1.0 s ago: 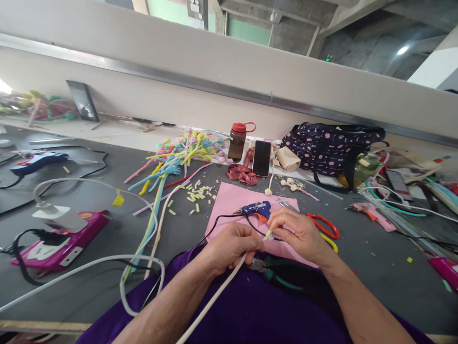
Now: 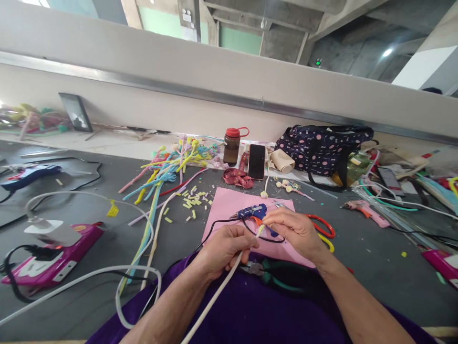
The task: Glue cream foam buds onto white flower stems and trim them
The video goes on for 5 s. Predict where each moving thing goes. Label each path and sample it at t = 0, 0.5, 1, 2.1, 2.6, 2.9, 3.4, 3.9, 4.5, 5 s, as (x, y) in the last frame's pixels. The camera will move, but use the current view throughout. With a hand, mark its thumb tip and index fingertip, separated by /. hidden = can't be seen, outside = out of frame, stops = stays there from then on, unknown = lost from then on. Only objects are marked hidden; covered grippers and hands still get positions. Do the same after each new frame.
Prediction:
white flower stem with bud tip: (227, 279) (227, 279) (229, 278) (224, 289) (225, 288) (227, 286) (234, 280) (240, 276) (248, 278) (248, 279)
left hand: (257, 240)/(256, 248) (258, 239)/(259, 249) (259, 241)/(260, 251) (262, 246)/(263, 256) (261, 245)/(262, 256) (261, 244)/(262, 256) (259, 238)/(261, 248) (259, 236)/(261, 247) (261, 247)/(251, 248) (263, 247)/(254, 248)
right hand: (273, 226)/(264, 226) (273, 230)/(261, 220) (271, 231)/(259, 225) (274, 224)/(265, 228) (274, 230)/(263, 233) (273, 230)/(262, 233) (282, 211)/(271, 210) (279, 216)/(267, 213) (275, 221)/(278, 226) (269, 229)/(266, 229)

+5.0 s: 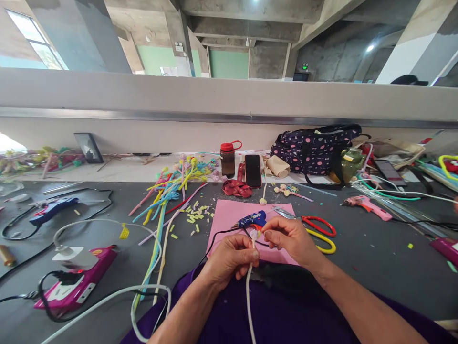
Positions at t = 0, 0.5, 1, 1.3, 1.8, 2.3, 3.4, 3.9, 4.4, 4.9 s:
white flower stem with bud tip: (248, 284) (247, 284) (247, 284) (241, 278) (241, 283) (254, 280) (255, 275) (257, 266) (258, 258) (257, 256)
scissors with red and yellow handles: (313, 230) (313, 230) (313, 230) (304, 226) (304, 227) (327, 243) (267, 254) (261, 255) stops
left hand: (260, 252)/(253, 254) (261, 252)/(254, 255) (262, 252)/(254, 255) (250, 242)/(244, 250) (249, 243)/(242, 250) (250, 242)/(246, 250) (249, 240)/(248, 240) (253, 240)/(257, 229) (254, 239)/(257, 231) (254, 239)/(257, 236)
right hand: (264, 234)/(262, 235) (262, 237)/(262, 240) (262, 236)/(263, 241) (306, 215)/(302, 221) (320, 235)/(309, 220) (337, 252)/(327, 235) (266, 276)/(261, 235) (259, 276)/(258, 235) (258, 275)/(259, 236) (258, 269)/(259, 238)

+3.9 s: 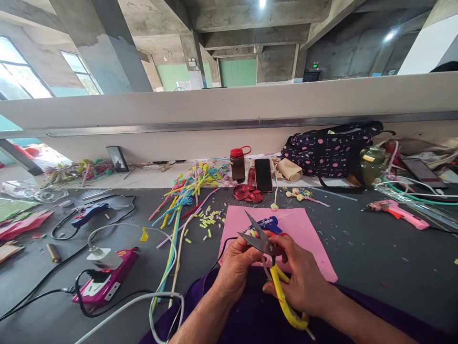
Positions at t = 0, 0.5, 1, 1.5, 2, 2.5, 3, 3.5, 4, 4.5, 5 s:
white flower stem with bud tip: (268, 275) (269, 266) (268, 264) (268, 263) (268, 263) (267, 265) (269, 275) (268, 283) (264, 284) stops
left hand: (264, 247)/(267, 235) (264, 246)/(268, 237) (265, 246)/(268, 243) (264, 246)/(267, 243) (264, 245)/(267, 243) (264, 247)/(265, 249) (260, 243)/(258, 248) (260, 244)/(256, 250) (263, 248)/(259, 253) stops
right hand: (272, 286)/(269, 242) (271, 284)/(270, 243) (271, 278)/(270, 245) (270, 277)/(269, 244) (270, 276)/(269, 244) (269, 275)/(269, 243) (274, 274)/(271, 241) stops

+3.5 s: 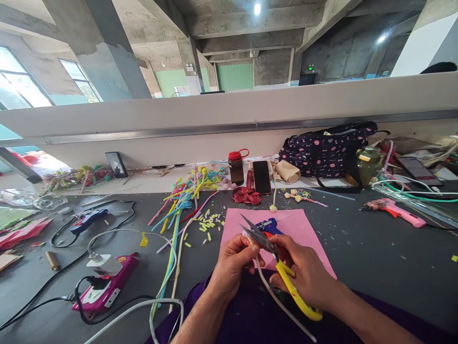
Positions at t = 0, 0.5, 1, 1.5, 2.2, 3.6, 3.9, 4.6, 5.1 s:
white flower stem with bud tip: (267, 285) (264, 286) (264, 286) (263, 287) (263, 287) (251, 284) stops
scissors with red and yellow handles: (279, 260) (279, 261) (279, 260) (279, 261) (278, 261) (280, 261) (281, 261) (279, 259) (289, 254)
right hand: (276, 277)/(270, 243) (277, 276)/(271, 243) (276, 277)/(270, 244) (274, 278)/(270, 246) (272, 276)/(269, 244) (279, 278)/(272, 244) (277, 277)/(272, 244) (275, 275)/(271, 244) (279, 264)/(278, 238)

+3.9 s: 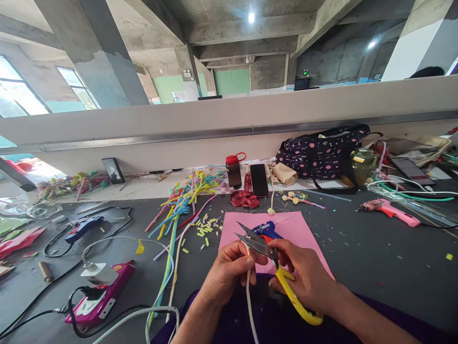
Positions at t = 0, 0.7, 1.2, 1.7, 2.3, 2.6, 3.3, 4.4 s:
white flower stem with bud tip: (248, 289) (247, 289) (248, 289) (245, 289) (245, 289) (237, 293) (250, 297) (267, 290)
scissors with red and yellow handles: (278, 265) (277, 263) (287, 257) (286, 252) (286, 253) (294, 257) (300, 258) (283, 269)
right hand: (275, 281)/(269, 248) (273, 279)/(269, 247) (276, 268)/(275, 241) (276, 259)/(275, 240) (276, 265)/(273, 240) (288, 276)/(279, 243) (289, 269)/(289, 237) (278, 274)/(274, 250)

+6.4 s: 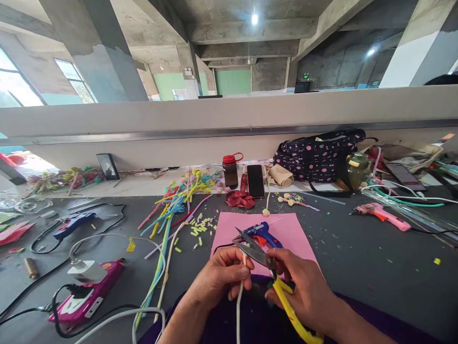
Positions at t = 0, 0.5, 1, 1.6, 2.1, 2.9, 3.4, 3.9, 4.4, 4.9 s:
white flower stem with bud tip: (240, 292) (240, 293) (240, 293) (239, 293) (237, 297) (239, 305) (243, 307) (236, 307) (222, 296) (217, 282)
scissors with red and yellow handles: (277, 275) (276, 275) (276, 275) (285, 265) (290, 238) (288, 239) (290, 240) (289, 250) (279, 291) (279, 291)
left hand: (249, 270)/(250, 268) (250, 270)/(251, 269) (250, 270)/(251, 269) (248, 267)/(249, 268) (240, 265)/(248, 268) (240, 263)/(252, 270) (243, 260)/(255, 267) (240, 265)/(253, 269) (218, 271)/(244, 273) (212, 257)/(236, 255)
right hand: (272, 290)/(269, 258) (271, 291)/(268, 257) (270, 290)/(268, 257) (275, 273)/(275, 247) (285, 243)/(290, 226) (295, 241)/(294, 229) (296, 244)/(295, 234) (298, 248)/(299, 240) unknown

